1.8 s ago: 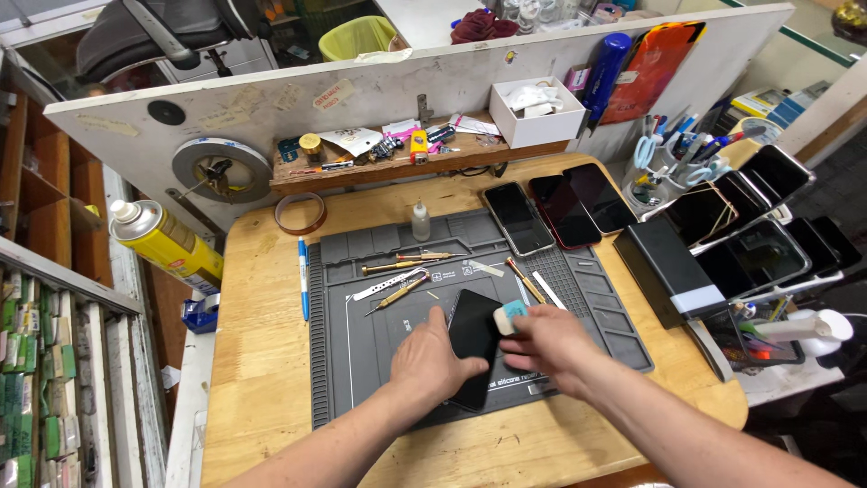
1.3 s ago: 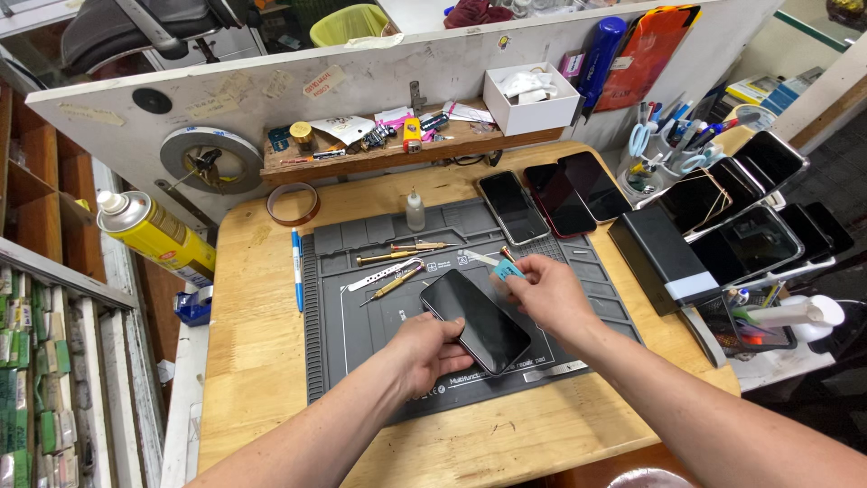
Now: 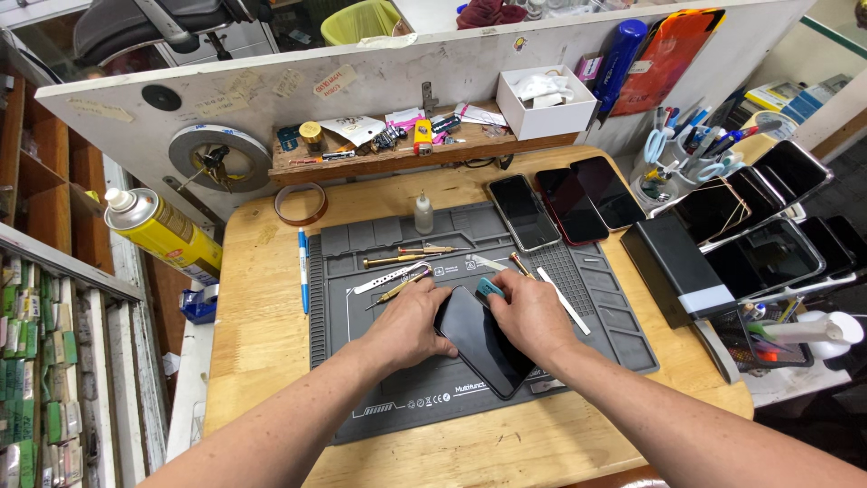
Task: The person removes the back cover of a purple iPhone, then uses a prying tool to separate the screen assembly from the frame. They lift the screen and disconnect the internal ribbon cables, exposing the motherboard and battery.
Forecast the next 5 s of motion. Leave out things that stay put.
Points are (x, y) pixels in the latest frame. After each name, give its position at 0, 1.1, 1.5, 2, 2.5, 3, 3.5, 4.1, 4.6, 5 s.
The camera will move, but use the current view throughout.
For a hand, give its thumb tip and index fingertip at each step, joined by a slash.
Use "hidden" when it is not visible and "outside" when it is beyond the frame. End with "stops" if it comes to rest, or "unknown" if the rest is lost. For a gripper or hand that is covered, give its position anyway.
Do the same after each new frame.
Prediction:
purple iPhone: (484, 340) (484, 341) (483, 342) (477, 340) (476, 340) (473, 337) (482, 332) (488, 328) (497, 328) (503, 339)
teal and white prying tool: (488, 289) (494, 296) (493, 300) (490, 301) (487, 303) (480, 293) (461, 281) (472, 272) (518, 265) (516, 278)
left hand: (454, 360)/(450, 293) (452, 362)/(454, 284) (450, 363)/(454, 285) (451, 362)/(454, 284) (452, 359)/(451, 288) (450, 355)/(447, 285) (451, 349)/(449, 285) (455, 350)/(452, 283) (460, 351)/(458, 285) (484, 376)/(486, 312)
right hand: (491, 296)/(492, 288) (501, 303)/(497, 295) (499, 306)/(498, 299) (496, 309)/(498, 301) (495, 317)/(495, 302) (489, 308)/(490, 295) (467, 290)/(467, 281) (474, 278)/(475, 267) (519, 265)/(528, 257) (547, 303)/(547, 307)

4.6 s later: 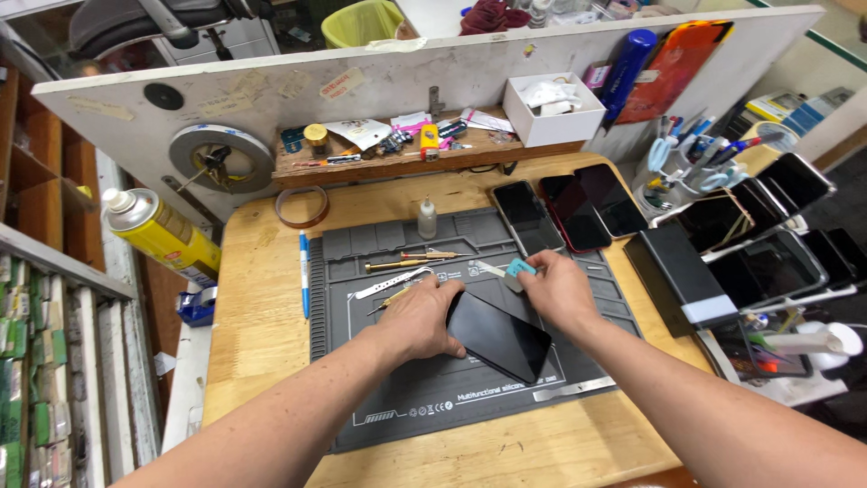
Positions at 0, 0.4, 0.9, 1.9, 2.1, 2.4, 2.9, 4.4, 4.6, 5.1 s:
purple iPhone: (497, 336) (504, 347) (476, 280) (447, 311) (450, 313) (452, 314) (457, 298) (452, 284) (459, 284) (460, 286)
teal and white prying tool: (519, 272) (534, 313) stops
left hand: (460, 359)/(458, 292) (485, 385)/(486, 319) (463, 292)/(458, 282) (461, 359)/(448, 255) (467, 365)/(454, 268) (470, 362)/(454, 270) (481, 348)/(457, 268) (458, 269)/(453, 241) (463, 263)/(455, 235) (461, 265)/(453, 232)
right hand: (518, 272)/(528, 263) (547, 310)/(547, 314) (487, 279)/(490, 255) (450, 278)/(444, 269) (453, 281)/(448, 274) (459, 280)/(452, 273) (462, 266)/(460, 262) (472, 312)/(468, 299) (477, 302)/(469, 290) (479, 308)/(476, 293)

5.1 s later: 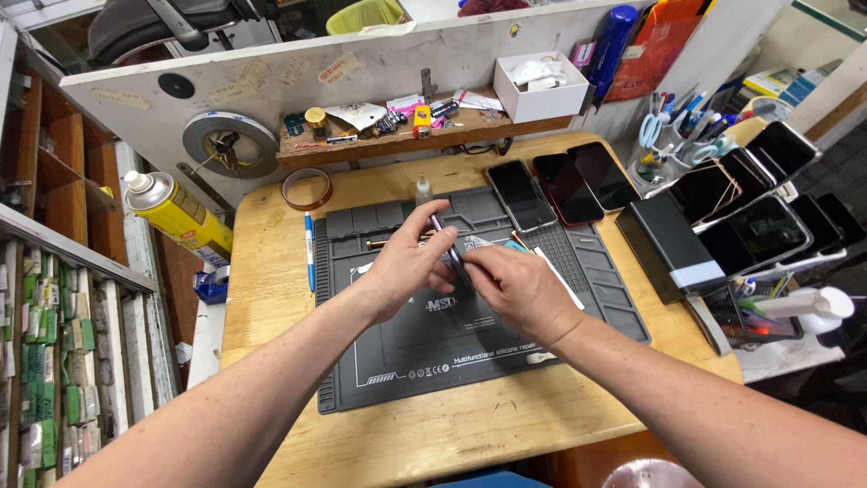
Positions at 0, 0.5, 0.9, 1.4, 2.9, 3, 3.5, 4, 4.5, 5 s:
purple iPhone: (451, 252) (448, 257) (454, 290) (446, 286) (452, 285) (453, 285) (461, 282) (446, 291) (440, 312) (457, 299)
teal and white prying tool: (473, 248) (473, 248) (473, 248) (473, 248) (473, 248) (473, 248) (473, 248) (473, 248) (501, 244) (482, 243)
left hand: (452, 232)/(446, 204) (452, 239)/(444, 227) (467, 300)/(462, 255) (443, 245)/(439, 234) (465, 265)/(463, 230) (466, 265)/(456, 226) (468, 259)/(466, 223) (455, 264)/(458, 252) (446, 280)/(457, 287) (457, 302)/(436, 277)
right hand: (469, 270)/(465, 256) (473, 291)/(475, 283) (486, 258)/(476, 290) (449, 284)/(449, 269) (460, 223)/(448, 219) (460, 223)/(448, 219) (460, 224)/(451, 211) (481, 226)/(473, 222) (495, 267)/(516, 241) (488, 264)/(493, 255)

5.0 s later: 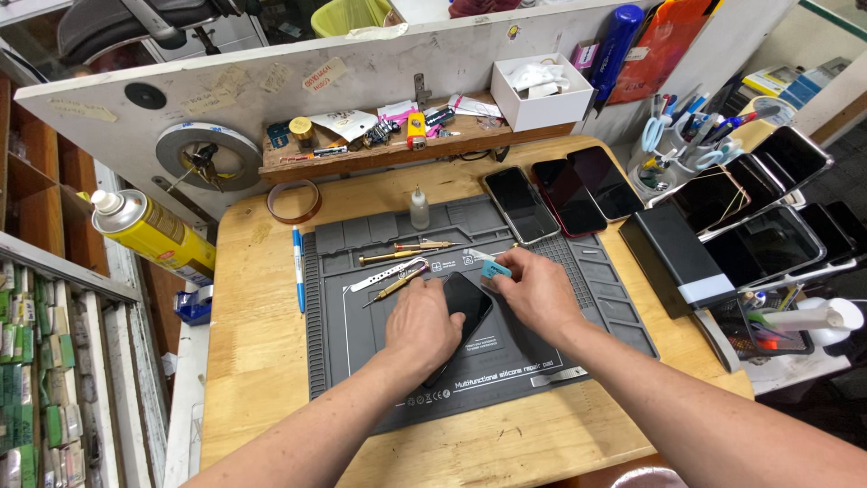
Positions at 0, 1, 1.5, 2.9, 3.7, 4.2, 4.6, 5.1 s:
purple iPhone: (461, 314) (455, 312) (455, 311) (453, 313) (453, 341) (462, 342) (461, 315) (462, 315)
teal and white prying tool: (494, 271) (489, 276) (483, 280) (474, 280) (524, 274) stops
left hand: (461, 318)/(438, 291) (462, 360)/(427, 314) (460, 358)/(427, 311) (455, 357)/(427, 313) (466, 327)/(439, 311) (454, 318)/(460, 314) (452, 296)/(458, 286) (450, 296)/(458, 287)
right hand: (493, 277)/(498, 268) (488, 282)/(490, 275) (485, 286)/(490, 277) (479, 285)/(489, 275) (473, 326)/(481, 312) (446, 349)/(473, 314) (450, 323)/(461, 294) (455, 320)/(465, 300)

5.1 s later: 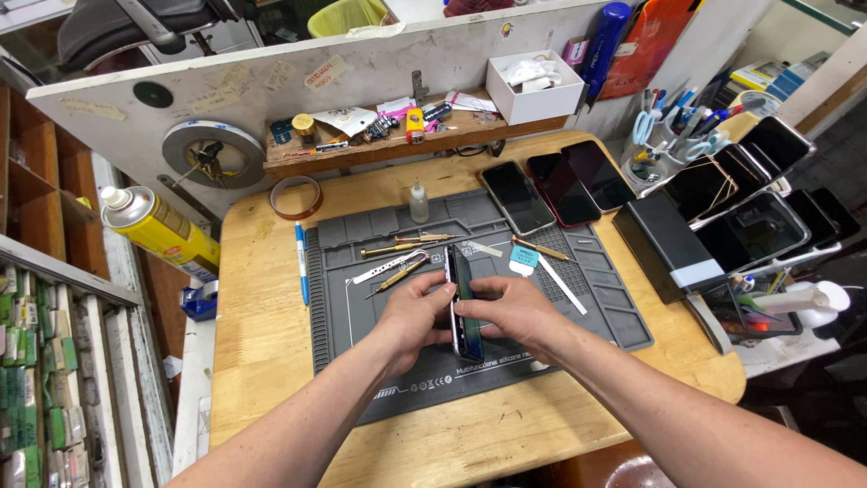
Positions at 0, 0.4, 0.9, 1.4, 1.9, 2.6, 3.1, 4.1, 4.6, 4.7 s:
left hand: (449, 287)/(457, 279) (437, 294)/(447, 291) (434, 307)/(445, 302) (434, 315)/(440, 308) (433, 315)/(441, 317) (427, 319)/(457, 322) (448, 328)/(454, 340) (458, 308)/(449, 286) (444, 299)/(440, 280) (437, 291)/(436, 276)
right hand: (455, 309)/(464, 291) (486, 301)/(473, 297) (491, 301)/(478, 303) (493, 298)/(477, 298) (491, 295)/(479, 295) (466, 347)/(451, 291) (490, 327)/(446, 287) (499, 301)/(499, 267) (495, 277)/(502, 248) (497, 279)/(504, 244)

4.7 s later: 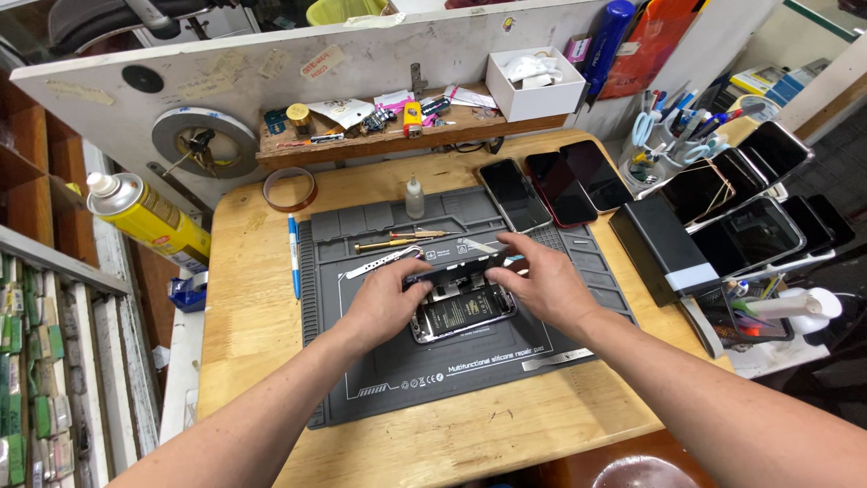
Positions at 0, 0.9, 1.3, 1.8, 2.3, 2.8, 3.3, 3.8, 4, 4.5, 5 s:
purple iPhone: (462, 301) (453, 293) stops
gold precision screwdriver: (391, 269) (391, 269) (391, 269) (391, 269) (342, 245) (384, 232) (469, 202) (468, 208) (472, 210) (482, 214) (482, 214)
left hand: (430, 286)/(430, 270) (411, 286)/(418, 274) (409, 267)/(412, 279) (408, 269)/(413, 291) stops
right hand: (492, 275)/(500, 239) (490, 281)/(495, 250) (491, 277)/(492, 251) (431, 236)/(427, 223) (413, 250)/(412, 237) (422, 223)/(429, 221) (496, 208)/(500, 207) (488, 212)/(490, 204) (412, 225)/(409, 217) (413, 224)/(404, 221) (420, 241)/(418, 231)

